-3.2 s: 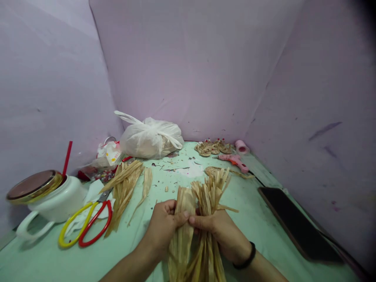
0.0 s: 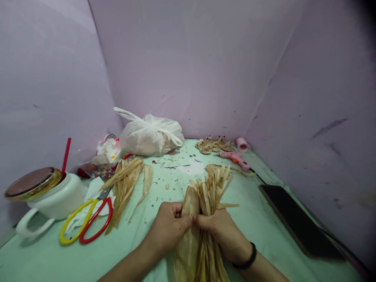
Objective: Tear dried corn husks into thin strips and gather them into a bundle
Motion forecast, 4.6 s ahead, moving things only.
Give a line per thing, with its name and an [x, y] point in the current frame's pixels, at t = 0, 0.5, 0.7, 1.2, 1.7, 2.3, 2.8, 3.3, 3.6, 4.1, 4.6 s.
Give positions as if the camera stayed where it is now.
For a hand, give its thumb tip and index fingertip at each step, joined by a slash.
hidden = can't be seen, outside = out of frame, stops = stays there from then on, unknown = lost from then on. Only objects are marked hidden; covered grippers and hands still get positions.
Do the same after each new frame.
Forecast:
bundle of corn husk strips: [209, 229] [211, 229] [212, 227] [257, 218] [210, 228] [209, 229] [208, 232] [214, 226] [237, 217] [238, 216] [206, 227]
wide dried corn husk: [188, 230] [188, 227] [186, 227] [152, 199] [182, 227] [185, 227] [186, 229] [184, 222] [164, 204] [152, 208] [185, 226]
left hand: [195, 221]/[194, 227] [196, 216]/[195, 217] [192, 210]/[192, 212] [163, 187]/[159, 189] [199, 211]/[199, 213] [194, 213]/[192, 215] [199, 217]/[197, 223] [188, 203]/[185, 207] [170, 190]/[166, 191] [167, 187]/[160, 194] [196, 223]/[193, 232]
right hand: [193, 220]/[190, 208] [196, 216]/[190, 205] [200, 210]/[198, 204] [242, 190]/[241, 183] [194, 207]/[194, 203] [192, 212]/[195, 210] [192, 217]/[198, 218] [201, 205]/[200, 203] [221, 193]/[221, 191] [222, 193]/[219, 189] [190, 218]/[190, 216]

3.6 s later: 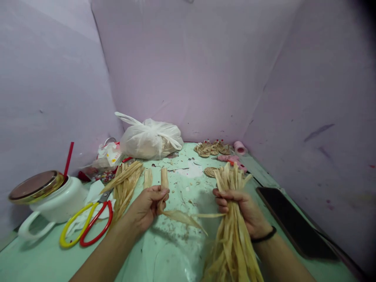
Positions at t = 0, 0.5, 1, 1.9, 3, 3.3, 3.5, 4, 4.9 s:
bundle of corn husk strips: [233, 218] [234, 217] [204, 228] [201, 229] [206, 226] [209, 224] [212, 224] [210, 224] [202, 227]
wide dried corn husk: [164, 206] [152, 210] [184, 227] [182, 230] [183, 224] [182, 220] [172, 219] [125, 195] [180, 224]
left hand: [169, 192]/[165, 194] [166, 190]/[160, 196] [194, 224]/[192, 233] [189, 221]/[178, 227] [191, 211]/[186, 218] [179, 201]/[178, 203] [169, 193]/[170, 193] [132, 174]/[131, 171] [191, 213]/[184, 214]
right hand: [218, 195]/[218, 193] [219, 195]/[217, 191] [188, 219]/[189, 217] [186, 219]/[188, 217] [194, 214]/[191, 215] [198, 207]/[197, 206] [199, 207]/[201, 206] [199, 207]/[198, 204] [188, 215]/[189, 209]

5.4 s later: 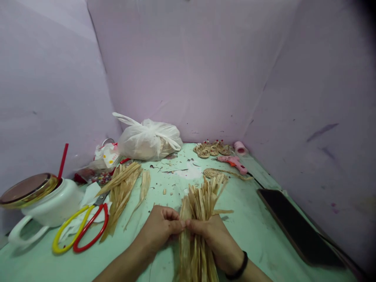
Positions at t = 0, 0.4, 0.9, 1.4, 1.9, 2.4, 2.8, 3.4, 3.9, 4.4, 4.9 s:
bundle of corn husk strips: [200, 233] [200, 235] [216, 225] [213, 226] [214, 225] [212, 229] [209, 234] [207, 235] [206, 236] [203, 237] [207, 231]
wide dried corn husk: [185, 235] [184, 234] [154, 204] [166, 198] hidden hidden hidden hidden hidden hidden hidden
narrow dried corn husk: [144, 191] [144, 191] [144, 191] [144, 191] [140, 183] [185, 235] [188, 235] [182, 231] [183, 234] [187, 235] [181, 228]
left hand: [188, 223]/[181, 229] [185, 223]/[183, 227] [156, 188]/[157, 189] [167, 196]/[164, 202] [152, 189]/[147, 195] [190, 220]/[183, 231] [193, 217]/[185, 223] [187, 209]/[177, 217] [191, 220]/[182, 230] [189, 224]/[185, 233] [184, 208]/[180, 214]
right hand: [186, 225]/[187, 217] [187, 226]/[185, 217] [205, 198]/[207, 197] [201, 206]/[198, 195] [199, 206]/[200, 206] [195, 202]/[196, 202] [188, 220]/[190, 212] [188, 221]/[190, 212] [188, 222]/[190, 217] [193, 222]/[191, 217] [197, 214]/[196, 214]

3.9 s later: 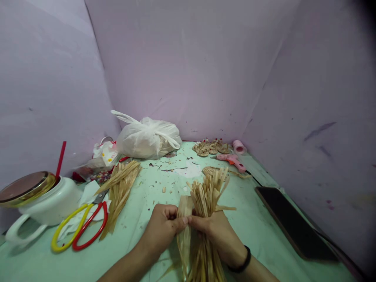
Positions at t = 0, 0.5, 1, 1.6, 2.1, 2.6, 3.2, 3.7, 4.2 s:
bundle of corn husk strips: [206, 233] [203, 233] [207, 228] [230, 222] [235, 221] [201, 233] [202, 233] [201, 234] [210, 228]
narrow dried corn husk: [184, 231] [188, 232] [182, 225] [149, 209] [146, 216] [185, 226] [187, 228] [186, 229] [176, 211]
left hand: [191, 218]/[182, 227] [188, 221]/[185, 230] [184, 206]/[180, 212] [165, 195]/[159, 201] [169, 206]/[166, 213] [192, 216]/[184, 219] [188, 222]/[187, 226] [190, 222]/[188, 225] [175, 197]/[171, 201]
right hand: [188, 220]/[190, 215] [193, 219]/[191, 215] [197, 211]/[196, 211] [214, 199]/[213, 200] [213, 204]/[211, 205] [189, 214]/[186, 208] [190, 218]/[188, 208] [190, 220]/[188, 212] [200, 207]/[198, 206]

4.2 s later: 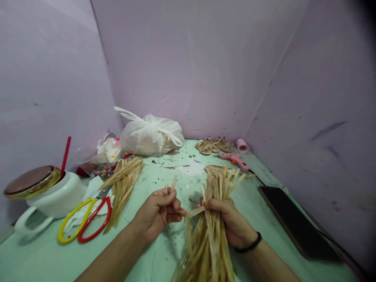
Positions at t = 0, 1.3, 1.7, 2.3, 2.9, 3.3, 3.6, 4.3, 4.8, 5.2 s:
bundle of corn husk strips: [213, 225] [213, 223] [212, 198] [212, 199] [211, 223] [209, 225] stops
broad folded corn husk: [123, 172] [123, 172] [127, 164] [119, 162] [196, 222] [173, 218] [185, 221] [180, 221] stops
left hand: [178, 193]/[174, 197] [184, 202]/[176, 212] [141, 179]/[140, 183] [118, 168]/[119, 170] [198, 209]/[194, 220] [182, 196]/[178, 199] [189, 201]/[190, 199] [192, 210]/[193, 206] stops
right hand: [203, 204]/[201, 203] [200, 199]/[203, 206] [196, 197]/[198, 202] [196, 197]/[200, 206] [193, 209]/[196, 207] [193, 210]/[199, 211] [194, 208]/[192, 203] [193, 208]/[198, 211] [193, 208]/[194, 208] [192, 211]/[193, 208]

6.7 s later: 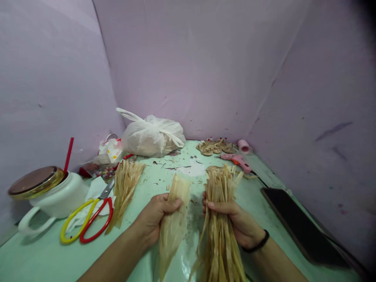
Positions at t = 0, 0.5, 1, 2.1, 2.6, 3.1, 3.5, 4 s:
bundle of corn husk strips: [220, 222] [210, 230] stops
broad folded corn husk: [175, 217] [186, 228] [182, 225] [185, 224] [188, 227] [189, 227] [188, 228] [186, 224]
left hand: [184, 204]/[186, 202] [199, 219]/[193, 223] [196, 213]/[193, 216] [199, 216]/[197, 214] [200, 217]/[192, 224] [200, 217]/[194, 222] [200, 217]/[194, 223] [195, 211]/[194, 214]
right hand: [208, 205]/[204, 196] [195, 217]/[193, 200] [196, 212]/[193, 206] [198, 211]/[198, 207] [195, 215]/[192, 199] [194, 215]/[192, 199] [195, 217]/[191, 203] [197, 214]/[195, 214]

